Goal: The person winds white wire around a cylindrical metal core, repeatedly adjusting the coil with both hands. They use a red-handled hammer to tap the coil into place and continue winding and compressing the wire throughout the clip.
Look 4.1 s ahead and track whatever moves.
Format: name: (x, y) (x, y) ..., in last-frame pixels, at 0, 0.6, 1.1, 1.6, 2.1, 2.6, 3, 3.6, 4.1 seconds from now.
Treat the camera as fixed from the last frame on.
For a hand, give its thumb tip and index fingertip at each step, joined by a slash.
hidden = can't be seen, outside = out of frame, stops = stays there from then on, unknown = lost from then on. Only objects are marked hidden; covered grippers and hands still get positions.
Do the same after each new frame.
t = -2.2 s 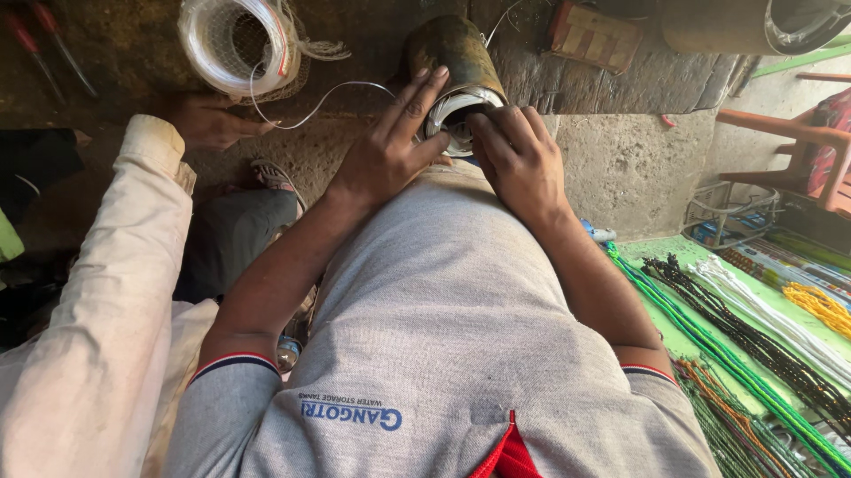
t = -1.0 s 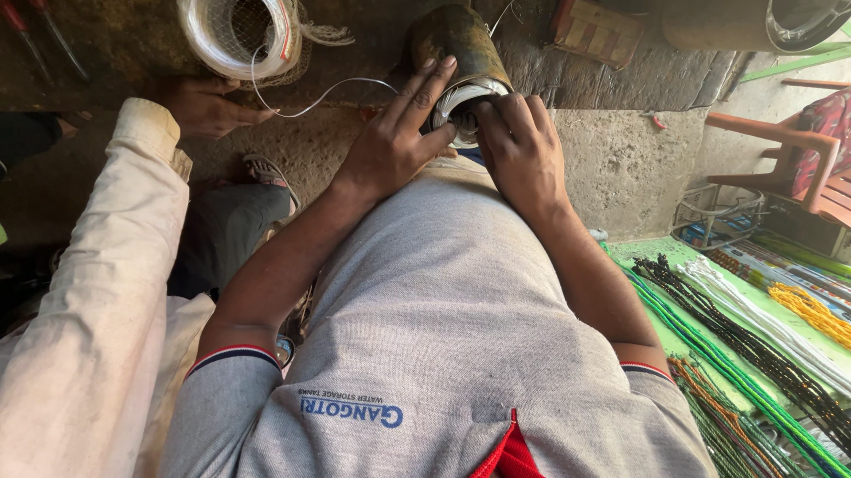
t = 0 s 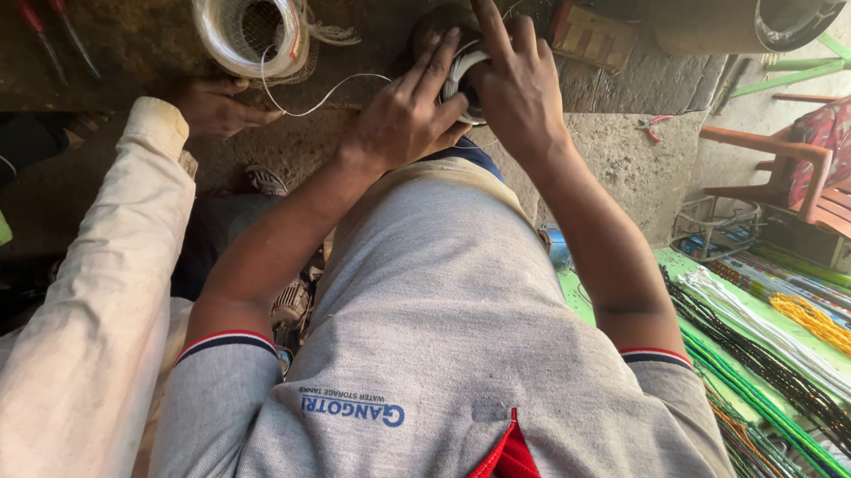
cylindrical metal motor stator: (457, 72) (455, 67) (459, 69) (457, 67) (456, 64) (456, 71) (454, 66) (475, 58) (475, 56)
white wire strand: (343, 80) (342, 78) (341, 92) (344, 75) (336, 82) (340, 79) (339, 80) (363, 55) (365, 46)
right hand: (486, 84)/(487, 79) (480, 74)/(463, 70) (472, 79)/(468, 75) (480, 74)/(474, 68) (477, 78)/(467, 71) (478, 74)/(477, 63) (475, 81)/(473, 70) (496, 113)/(491, 99) (484, 134)/(477, 119)

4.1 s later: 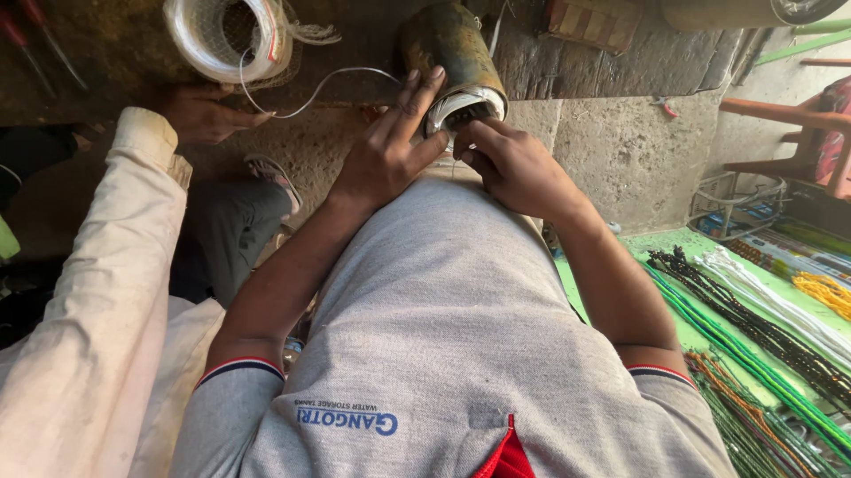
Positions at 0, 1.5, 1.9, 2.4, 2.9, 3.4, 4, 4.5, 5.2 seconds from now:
cylindrical metal motor stator: (452, 72) (458, 76) (459, 75) (459, 75) (458, 73) (445, 50) stops
white wire strand: (338, 70) (334, 68) (336, 66) (333, 67) (334, 69) (308, 108) (302, 115) (297, 107) (292, 134)
left hand: (441, 137)/(438, 133) (448, 134)/(448, 128) (447, 134)/(446, 129) (448, 135)/(445, 129) (449, 134)/(441, 130) (450, 102)/(427, 76) (440, 100)/(420, 82) (439, 104)/(420, 80) (433, 95)/(426, 72)
right hand: (465, 151)/(457, 136) (478, 115)/(477, 110) (477, 115)/(483, 108) (477, 113)/(484, 106) (480, 110)/(472, 91) (459, 50)/(451, 45) (461, 63)/(443, 49) (449, 57)/(436, 51) (458, 57)/(447, 56)

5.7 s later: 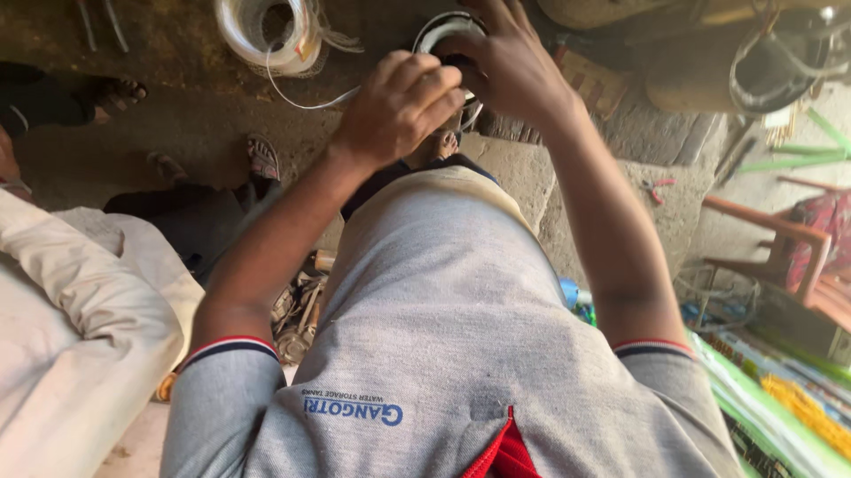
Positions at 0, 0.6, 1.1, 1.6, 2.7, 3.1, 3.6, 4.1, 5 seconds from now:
cylindrical metal motor stator: (449, 53) (465, 67) (465, 67) (465, 67) (464, 61) (464, 63) (465, 60) (465, 62) (438, 42)
white wire strand: (319, 108) (466, 162) (482, 139) (482, 73) (335, 82) (334, 84) (334, 86) (334, 88) (326, 81)
left hand: (454, 97)/(456, 89) (463, 167)/(455, 138) (448, 117)/(434, 90) (436, 108)/(464, 84) (444, 125)/(464, 99) (442, 125)/(464, 103) (444, 125)/(465, 107) (443, 127)/(465, 109) (441, 88)/(436, 56)
right hand: (458, 74)/(447, 51) (501, 150)/(489, 156) (542, 97)/(533, 88) (515, 69)/(510, 51) (487, 92)/(484, 71) (489, 96)/(489, 75) (490, 91)/(486, 72) (487, 95)/(484, 81) (455, 30)/(450, 32)

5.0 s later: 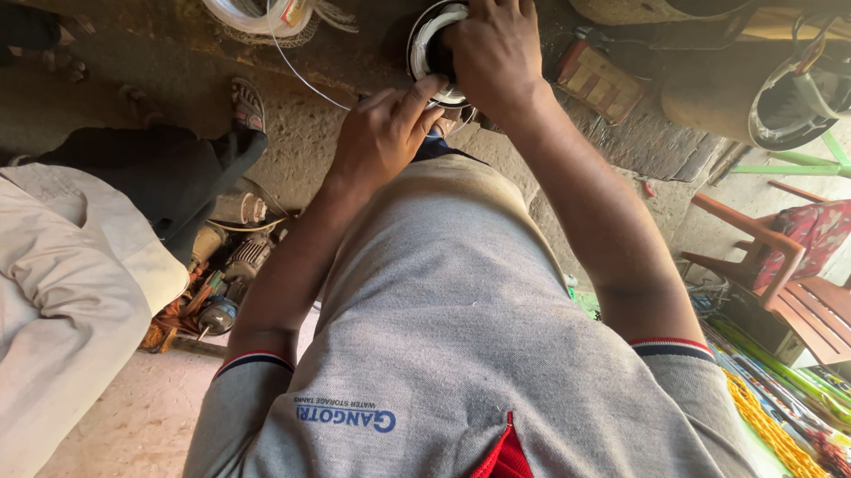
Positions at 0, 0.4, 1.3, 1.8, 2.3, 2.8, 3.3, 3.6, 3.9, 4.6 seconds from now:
cylindrical metal motor stator: (441, 50) (441, 51) (435, 51) (440, 49) (439, 49) (435, 52) (439, 53) (436, 61) (435, 68) (432, 81)
white wire strand: (319, 93) (316, 107) (317, 96) (314, 100) (319, 96) (315, 99) (310, 111) (323, 105) (324, 114) (324, 123)
left hand: (440, 111)/(438, 80) (432, 104)/(419, 99) (440, 100)/(431, 97) (436, 100)/(428, 95) (436, 101)/(433, 104) (439, 96)/(434, 100) (434, 115)/(432, 92) (443, 119)/(447, 104) (450, 141)/(461, 115) (449, 141)/(459, 126)
right hand: (461, 48)/(455, 47) (471, 48)/(471, 52) (455, 53)/(453, 57) (480, 52)/(478, 60) (462, 48)/(458, 54) (460, 49)/(458, 57) (472, 52)/(469, 59) (459, 63)/(455, 67) (458, 84)/(455, 77) (461, 94)/(450, 82)

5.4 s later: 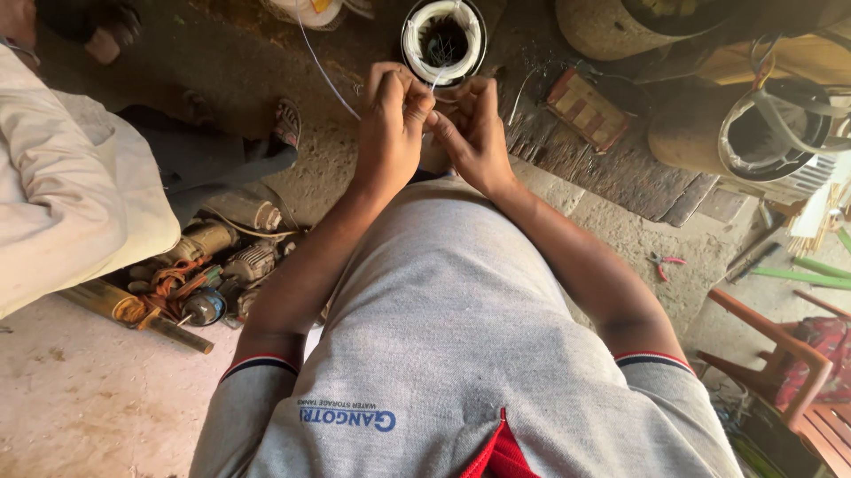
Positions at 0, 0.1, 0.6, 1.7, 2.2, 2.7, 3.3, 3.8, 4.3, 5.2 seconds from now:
white wire strand: (432, 90) (428, 97) (435, 118) (430, 96) (437, 84) (453, 67) (447, 67) (431, 90) (439, 91) (434, 38)
left hand: (429, 95)/(417, 95) (427, 95)/(416, 97) (419, 28)/(413, 33) outside/(447, 2) (449, 17)/outside (451, 82)/(439, 69) (445, 80)/(437, 71) (420, 113)/(409, 112) (447, 119)/(448, 122) (435, 66)/(438, 46)
right hand: (431, 116)/(455, 93) (433, 111)/(458, 94) (447, 145)/(437, 121) (429, 144)/(435, 159) (446, 130)/(446, 127) (462, 68)/(460, 53) (464, 66)/(461, 51) (470, 157)/(467, 163) (462, 154)/(461, 166) (455, 50)/(450, 60)

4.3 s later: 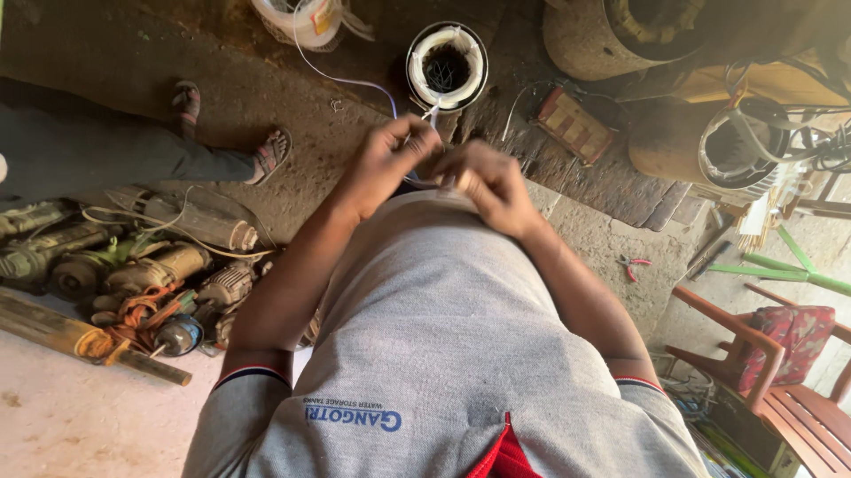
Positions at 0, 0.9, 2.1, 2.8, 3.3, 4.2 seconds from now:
white wire strand: (428, 117) (422, 65) (344, 10) (327, 65) (388, 120) (367, 118)
metal scissors: hidden hidden hidden hidden (486, 139) (424, 127)
left hand: (436, 143)/(437, 146) (423, 92)/(426, 72) (348, 34)/(340, 10) (434, 97)/(453, 83) (400, 116)/(392, 121) (394, 118)/(396, 99)
right hand: (454, 178)/(451, 189) (443, 75)/(437, 84) (564, 98)/(552, 92) (586, 88)/(589, 75) (487, 159)/(494, 171) (424, 134)/(413, 138)

